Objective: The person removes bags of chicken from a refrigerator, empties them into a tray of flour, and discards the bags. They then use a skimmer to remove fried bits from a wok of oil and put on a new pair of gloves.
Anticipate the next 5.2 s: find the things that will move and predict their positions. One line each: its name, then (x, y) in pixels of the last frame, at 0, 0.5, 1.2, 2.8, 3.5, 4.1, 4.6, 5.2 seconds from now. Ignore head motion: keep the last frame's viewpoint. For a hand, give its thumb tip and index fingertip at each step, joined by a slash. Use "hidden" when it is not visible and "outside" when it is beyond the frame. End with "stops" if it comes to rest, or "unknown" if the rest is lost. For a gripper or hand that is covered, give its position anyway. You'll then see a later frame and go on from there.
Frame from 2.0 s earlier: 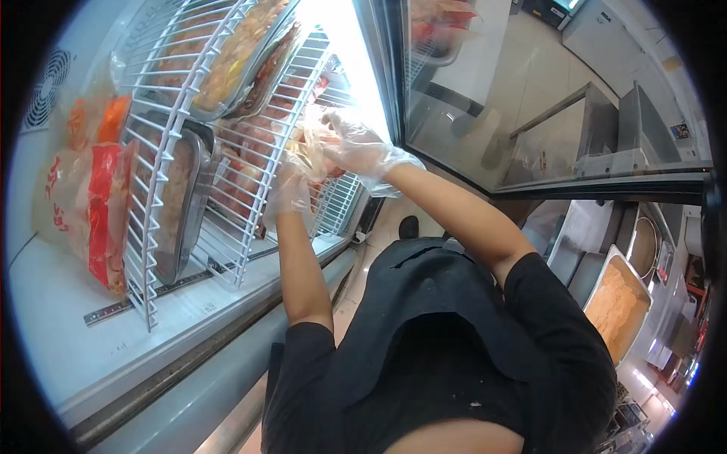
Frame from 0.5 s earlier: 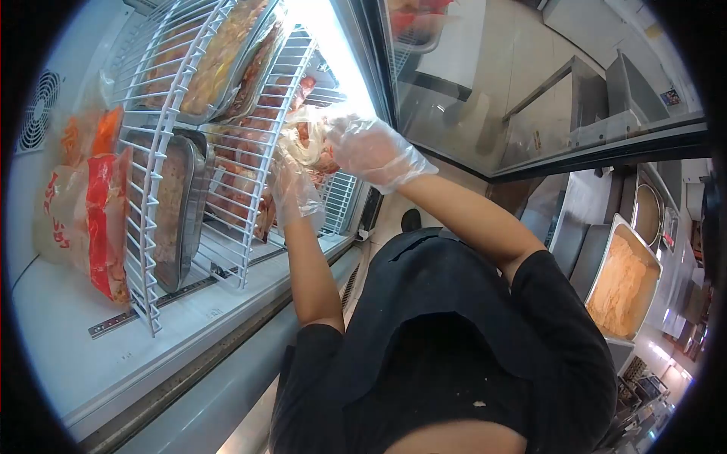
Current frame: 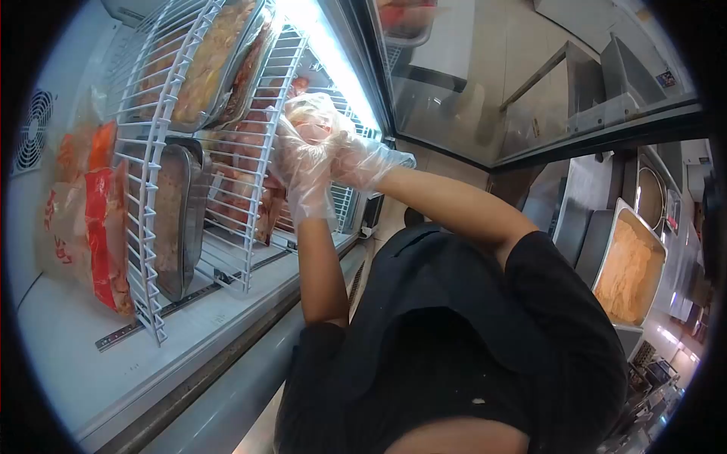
plastic chicken bag with red print: (314, 123) (311, 132) (310, 131) (632, 264) (638, 272) (653, 262) (619, 168) (601, 176)
left hand: (338, 129)/(284, 109) (290, 113)/(288, 108) (312, 122)/(305, 110) (618, 270)/(625, 260) (682, 264)/(673, 268) (677, 235)/(671, 244) (600, 157)/(599, 160) (604, 173)/(601, 169)
right hand: (312, 154)/(303, 134) (327, 151)/(315, 134) (310, 163)/(299, 149) (650, 334)/(649, 332) (640, 315)/(637, 307) (669, 322)/(666, 318) (665, 173)/(663, 175) (645, 263)/(648, 262)

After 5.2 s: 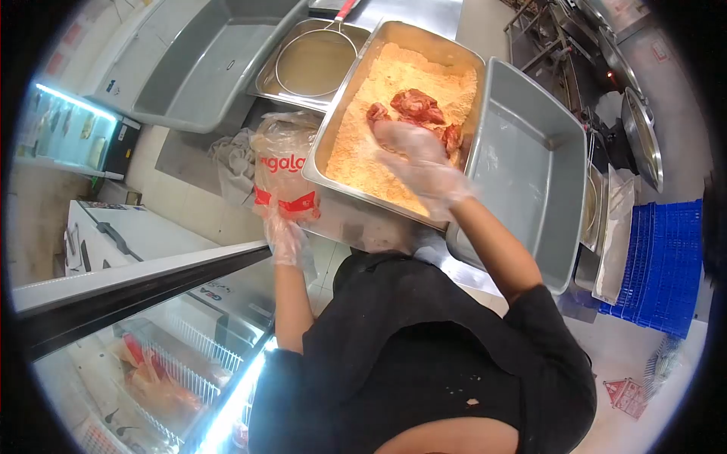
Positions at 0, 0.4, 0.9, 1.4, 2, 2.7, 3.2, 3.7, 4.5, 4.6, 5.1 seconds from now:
raw chicken piece: (417, 106) (417, 106) (407, 104) (455, 89) (589, 228) (566, 206) (434, 103) (415, 102) stops
raw chicken piece: hidden hidden hidden (450, 138) (450, 138) (450, 138) (450, 138) (432, 137) (455, 128) (454, 127) (454, 140)
left hand: (273, 193)/(273, 185) (288, 214)/(277, 212) (279, 225)/(278, 220) (293, 179)/(293, 177) (298, 147)/(298, 144) (288, 142)/(285, 136) (363, 135)/(363, 125) (334, 141)/(334, 135) (331, 143)/(329, 136) (334, 142)/(334, 135) (328, 150)/(326, 143)
right hand: (381, 149)/(383, 130) (445, 123)/(448, 109) (418, 100)/(416, 94) (468, 87)/(466, 78) (619, 203)/(619, 149) (625, 188)/(628, 156) (469, 103)/(470, 101) (447, 129)/(445, 125) (462, 116)/(459, 114) (454, 112)/(452, 113) (471, 133)/(471, 128)

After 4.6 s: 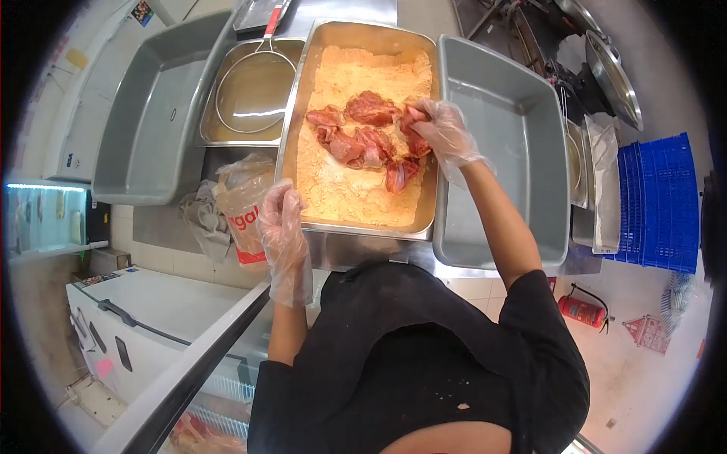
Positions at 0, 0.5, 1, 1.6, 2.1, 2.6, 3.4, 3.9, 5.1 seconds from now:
raw chicken piece: (374, 143) (374, 143) (361, 148) (349, 145) (374, 107) (486, 274) (407, 123) hidden hidden
left hand: (291, 192)/(290, 183) (287, 201)/(284, 192) (287, 203)/(286, 195) (281, 209)/(280, 200) (284, 203)/(283, 194) (300, 198)/(300, 191) (294, 226)/(292, 216) (320, 350)/(312, 343) (321, 414)/(323, 407)
right hand: (412, 118)/(410, 120) (435, 132)/(435, 127) (358, 152)/(356, 145) (338, 142)/(337, 134) (384, 103)/(374, 94) (512, 199)/(509, 202) (438, 128)/(434, 107) (380, 171)/(370, 155) (343, 388)/(331, 389)

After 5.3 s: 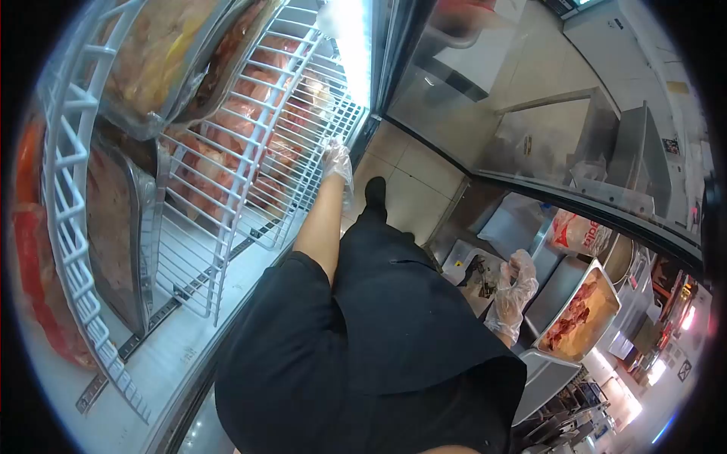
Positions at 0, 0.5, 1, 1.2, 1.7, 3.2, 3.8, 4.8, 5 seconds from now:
clear bag of raw chicken: (282, 153) (282, 153) (287, 146) (294, 156) (308, 149) (337, 173) (333, 171) (312, 238) (255, 253)
left hand: (338, 133)/(338, 137) (312, 157)/(313, 164) (301, 152)/(296, 158) (310, 156)/(303, 163) (315, 138)/(314, 149) (341, 182)/(308, 166) (337, 182)/(312, 168) (376, 173)/(326, 139) (313, 179)/(261, 164)
right hand: (505, 262)/(514, 254) (509, 254)/(515, 243) (489, 257)/(493, 245) (489, 258)/(492, 248) (490, 255)/(494, 245) (344, 163)/(335, 162) (346, 177)/(345, 172) (382, 197)/(367, 188) (336, 198)/(327, 189)

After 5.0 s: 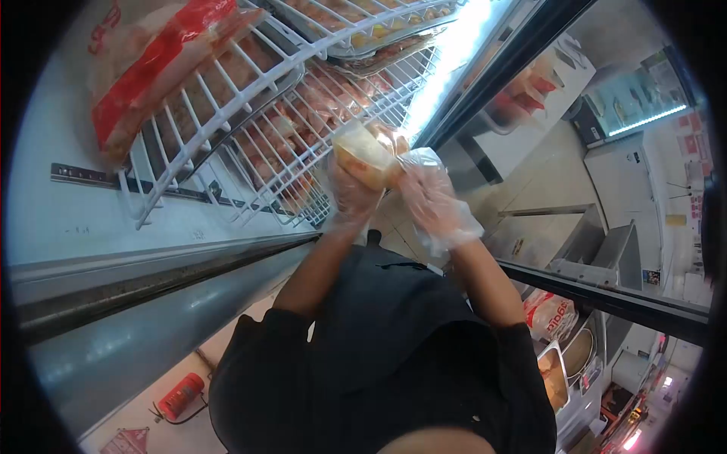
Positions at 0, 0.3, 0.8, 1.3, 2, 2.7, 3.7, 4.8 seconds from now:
clear bag of raw chicken: (370, 155) (349, 159) (334, 177) (339, 177) (336, 176) (333, 175) (332, 159) (340, 161)
left hand: (391, 158)/(362, 130) (356, 177)/(321, 157) (320, 196)/(334, 184) (329, 192)/(333, 187) (330, 189)/(328, 192) (325, 193)/(325, 192) (309, 161)/(343, 155) (331, 173)/(350, 160)
right hand: (400, 177)/(396, 169) (368, 148)/(360, 144) (355, 201)/(347, 200) (352, 217)/(353, 215) (351, 205)/(346, 203) (333, 204)/(333, 204) (336, 179)/(339, 184) (341, 186)/(346, 183)

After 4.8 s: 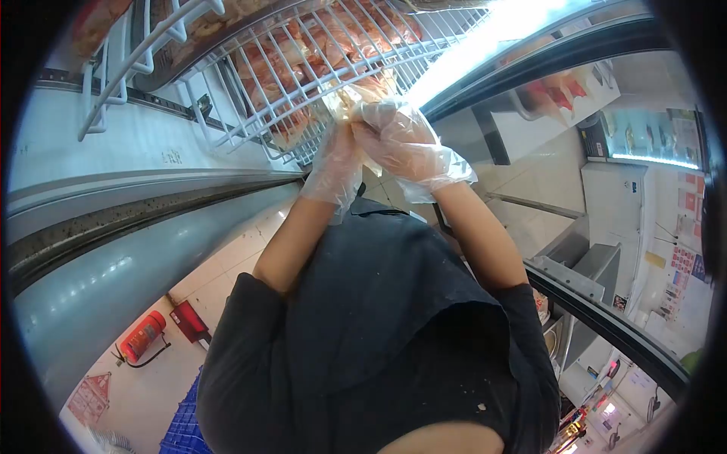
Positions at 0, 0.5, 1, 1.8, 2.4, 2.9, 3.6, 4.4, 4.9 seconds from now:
clear bag of raw chicken: (361, 98) (354, 99) (351, 100) (383, 85) (357, 113) (338, 137) (330, 126) (333, 120) (342, 117)
left hand: (348, 108)/(370, 100) (342, 108)/(362, 101) (341, 111)/(360, 103) (369, 116)/(385, 109) (425, 124)/(424, 110) (416, 132)/(415, 119) (311, 160)/(313, 162) (316, 156)/(321, 146) (322, 157)/(325, 148)
right hand: (358, 125)/(363, 123) (341, 108)/(350, 102) (342, 108)/(352, 103) (367, 110)/(376, 106) (347, 126)/(350, 112) (339, 110)/(341, 94) (314, 153)/(319, 149) (322, 162)/(328, 154) (331, 151)/(329, 146)

